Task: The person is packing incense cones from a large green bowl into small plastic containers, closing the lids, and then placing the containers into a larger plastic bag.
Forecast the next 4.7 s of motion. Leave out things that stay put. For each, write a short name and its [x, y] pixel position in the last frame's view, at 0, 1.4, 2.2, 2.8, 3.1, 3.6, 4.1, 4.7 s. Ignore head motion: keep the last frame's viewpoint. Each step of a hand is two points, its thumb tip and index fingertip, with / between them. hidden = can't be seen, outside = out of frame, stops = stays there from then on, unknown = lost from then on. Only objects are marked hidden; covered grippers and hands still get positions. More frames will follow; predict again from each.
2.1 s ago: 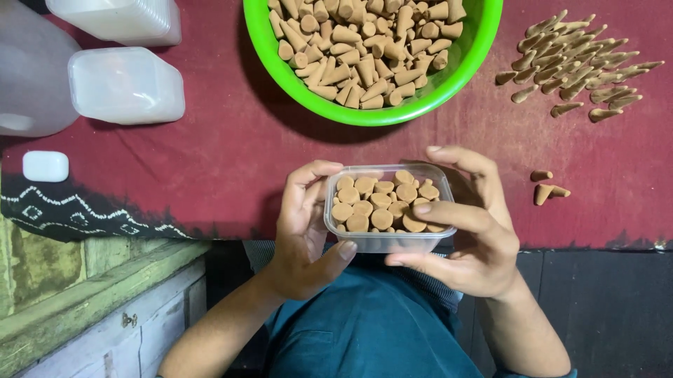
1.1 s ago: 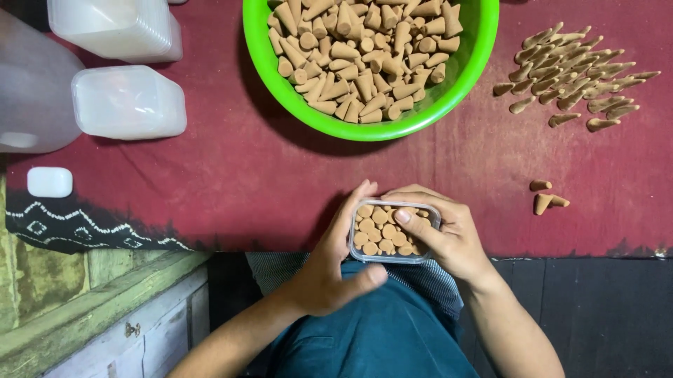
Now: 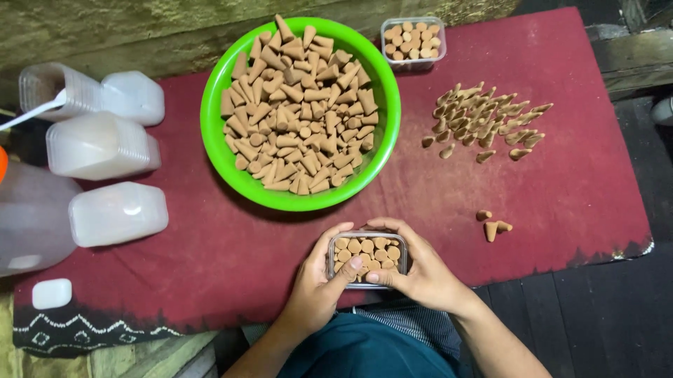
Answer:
small clear plastic container filled with incense cones: [367, 259] [473, 30] stops
small empty clear plastic container: [89, 146] [89, 146] [89, 146] [89, 146] [89, 146] [94, 146] [97, 154] [137, 116]
left hand: [359, 259]/[354, 224] [281, 263]/[276, 241] [261, 257]/[260, 254] [192, 175]/[187, 164] [211, 169]/[203, 153] [130, 158]/[128, 158] [100, 167]/[99, 168] [180, 151]/[165, 170]
right hand: [367, 277]/[367, 225] [416, 66]/[446, 29] [422, 171]/[422, 165] [381, 139]/[393, 102] [364, 143]/[369, 106] stops

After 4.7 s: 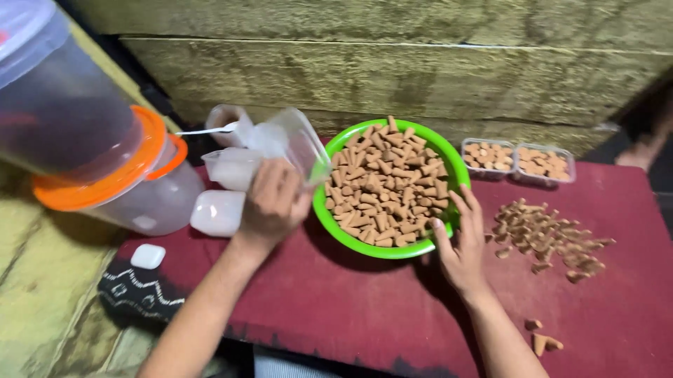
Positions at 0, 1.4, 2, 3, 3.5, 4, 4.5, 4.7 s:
small empty clear plastic container: [291, 149] [425, 139] [372, 122] [361, 111] [378, 121] [383, 126] [342, 101] [336, 100]
left hand: [315, 176]/[298, 186] [419, 162]/[397, 118] [342, 137]/[355, 60] [329, 107]/[344, 69] [348, 130]/[376, 90] [353, 127]/[380, 100] [309, 102]/[331, 61] [304, 82]/[323, 49]
right hand: [436, 220]/[451, 192] [425, 230]/[454, 209] [406, 178]/[392, 142] [341, 203]/[337, 139] [374, 204]/[342, 138] [414, 188]/[366, 119] [428, 152]/[391, 132] [389, 151]/[394, 160]

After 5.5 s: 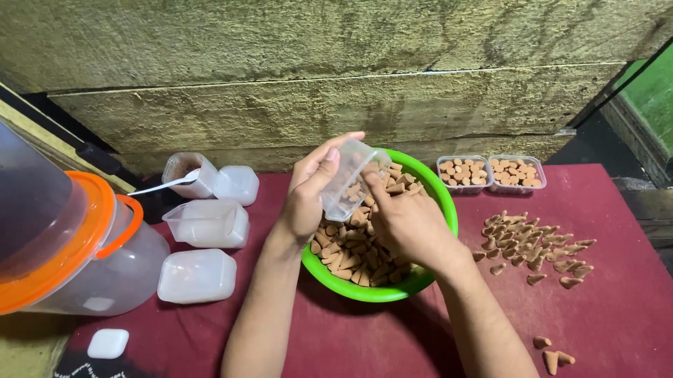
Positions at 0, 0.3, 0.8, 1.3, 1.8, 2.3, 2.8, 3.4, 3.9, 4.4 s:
small empty clear plastic container: [352, 178] [342, 173] [350, 171] [369, 186] [398, 199] [316, 162] [353, 167] [354, 180] [355, 185] [351, 192]
left hand: [336, 149]/[365, 129] [312, 141]/[346, 117] [311, 154]/[347, 128] [335, 190]/[365, 162] [358, 217]/[392, 183] [271, 167]/[281, 116] [316, 139]/[341, 111] [344, 153]/[372, 130] [327, 154]/[352, 130] [333, 163]/[355, 147]
right hand: [380, 222]/[369, 181] [356, 238]/[333, 193] [329, 278]/[315, 203] [404, 280]/[347, 181] [485, 224]/[413, 172] [422, 182]/[414, 189] [395, 183]/[373, 157] [377, 222]/[355, 181] [397, 215]/[359, 174] [370, 232]/[356, 188]

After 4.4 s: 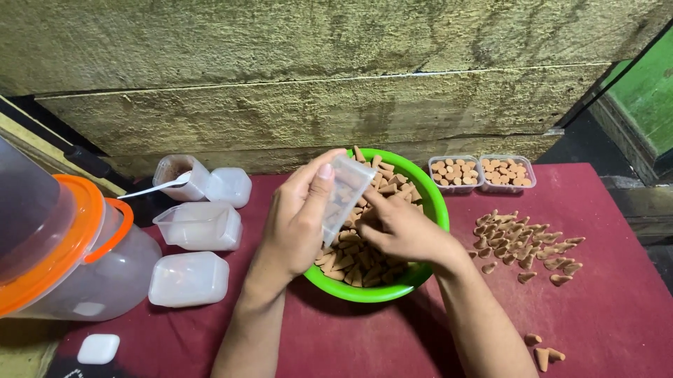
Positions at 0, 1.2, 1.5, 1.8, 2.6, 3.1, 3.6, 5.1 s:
small empty clear plastic container: [343, 196] [350, 184] [351, 179] [362, 190] [400, 243] [315, 172] [358, 182] [325, 175]
left hand: [325, 167]/[347, 151] [304, 157]/[338, 118] [314, 169]/[343, 127] [321, 197]/[356, 150] [351, 261]/[388, 211] [272, 154]/[302, 115] [312, 152]/[343, 123] [282, 148]/[312, 118]
right hand: [363, 235]/[350, 192] [334, 291]/[310, 213] [357, 306]/[316, 211] [391, 314]/[328, 203] [527, 288]/[407, 209] [410, 178]/[405, 204] [382, 210]/[370, 172] [353, 243]/[329, 226]

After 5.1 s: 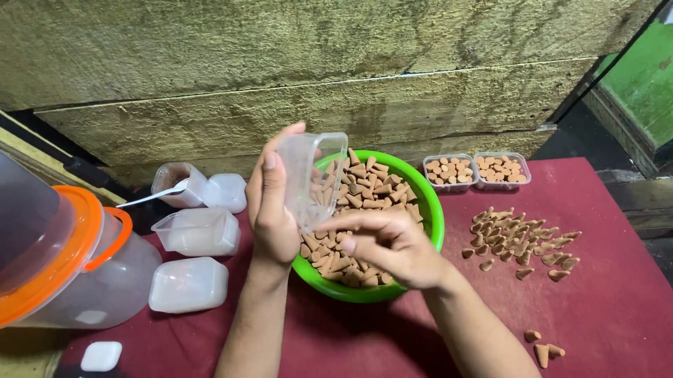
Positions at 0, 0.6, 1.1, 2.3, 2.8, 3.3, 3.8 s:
small empty clear plastic container: [311, 180] [343, 189] [372, 199] [352, 202] [354, 202] [359, 197] [354, 200]
left hand: [267, 154]/[297, 124] [304, 164]/[335, 136] [333, 188]/[363, 150] [318, 167]/[356, 154] [322, 167]/[361, 157] [327, 168]/[360, 147] [313, 180]/[349, 146]
right hand: [342, 246]/[318, 229] [342, 251]/[321, 212] [354, 269]/[341, 175] [363, 250]/[329, 201] [366, 248]/[334, 212] [375, 252]/[367, 222] [360, 252]/[337, 246]

